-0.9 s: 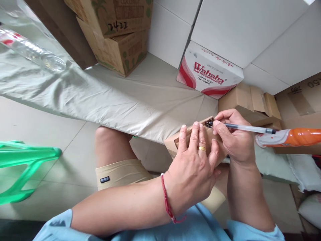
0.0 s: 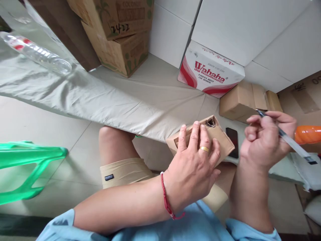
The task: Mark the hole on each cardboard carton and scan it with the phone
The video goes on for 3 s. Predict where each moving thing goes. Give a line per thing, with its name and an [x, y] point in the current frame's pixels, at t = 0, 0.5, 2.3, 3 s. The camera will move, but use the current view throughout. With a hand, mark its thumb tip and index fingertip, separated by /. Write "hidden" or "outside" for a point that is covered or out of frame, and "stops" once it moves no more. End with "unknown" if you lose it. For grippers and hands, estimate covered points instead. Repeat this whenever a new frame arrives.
black smartphone: [232, 142] [232, 142] hidden [261, 146]
left hand: [219, 169]/[215, 142] [203, 174]/[208, 144] [208, 160]/[212, 147] [208, 162]/[212, 149]
right hand: [256, 119]/[263, 118] [212, 137]/[213, 130] unknown

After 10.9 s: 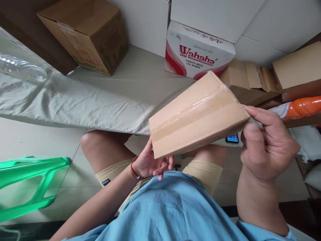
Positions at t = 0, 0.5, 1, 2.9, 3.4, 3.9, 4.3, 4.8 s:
clear pen with black grip: hidden [203, 114] [203, 114] [203, 114] [203, 114] [219, 114] [217, 103] [206, 98]
coconut carton marked 2422: [198, 117] [218, 145] [209, 158] [164, 131] stops
left hand: [153, 136]/[172, 164] [171, 148]/[182, 148] unknown
right hand: [242, 125]/[242, 106] [257, 158]/[261, 150] [247, 167]/[240, 161] [200, 142]/[207, 120] [207, 118]/[204, 113] [217, 117]/[219, 117] [212, 110]/[214, 109] [199, 105]/[198, 107]

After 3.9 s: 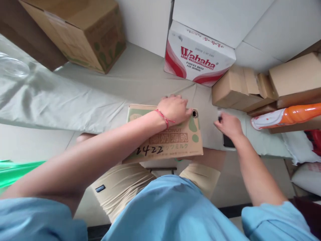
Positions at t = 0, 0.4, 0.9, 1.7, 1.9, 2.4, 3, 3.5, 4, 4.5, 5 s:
clear pen with black grip: [220, 119] [226, 113] [214, 106] [210, 106] [211, 106] [209, 107] [214, 110] [213, 110] [215, 112] stops
left hand: [191, 109]/[184, 108] [189, 111]/[181, 118] [190, 106]/[181, 113] [189, 106]/[182, 112] stops
right hand: [217, 121]/[218, 121] [215, 116]/[217, 115] [201, 110]/[200, 112] [200, 109]/[198, 112] [201, 109]/[199, 112] [200, 110]/[198, 114] [204, 112]/[201, 116] [203, 112]/[200, 116] [206, 113]/[203, 116] stops

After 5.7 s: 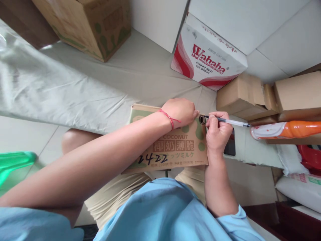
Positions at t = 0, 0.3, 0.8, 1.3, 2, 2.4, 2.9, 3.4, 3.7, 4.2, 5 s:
clear pen with black grip: [227, 120] [227, 121] [239, 128] [213, 130] stops
black smartphone: [231, 143] [231, 143] [231, 143] [231, 143] [233, 144] [249, 163] [228, 169] [220, 163] [232, 149] [224, 145] [230, 151]
left hand: [197, 111]/[188, 115] [197, 111]/[188, 114] [197, 111]/[187, 116] [197, 112]/[186, 117] [197, 112]/[186, 117] [197, 112]/[185, 117] [197, 112]/[186, 117] [197, 112]/[186, 116] [197, 113]/[186, 117] [193, 115]/[186, 109] [108, 139]/[121, 134]
right hand: [212, 115]/[209, 118] [212, 116]/[209, 118] [223, 123]/[223, 128] [222, 132]/[227, 135] [222, 142]/[233, 142] [219, 155]/[228, 147] [195, 161]/[214, 147] [193, 164]/[215, 148] [218, 150]/[232, 146] [216, 145]/[228, 145] [203, 144]/[199, 128]

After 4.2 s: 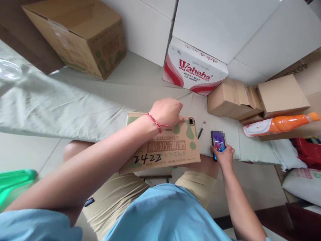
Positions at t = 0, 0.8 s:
left hand: [183, 118]/[177, 114] [107, 144]/[119, 141]
right hand: [211, 146]/[223, 145] [194, 144]/[191, 130]

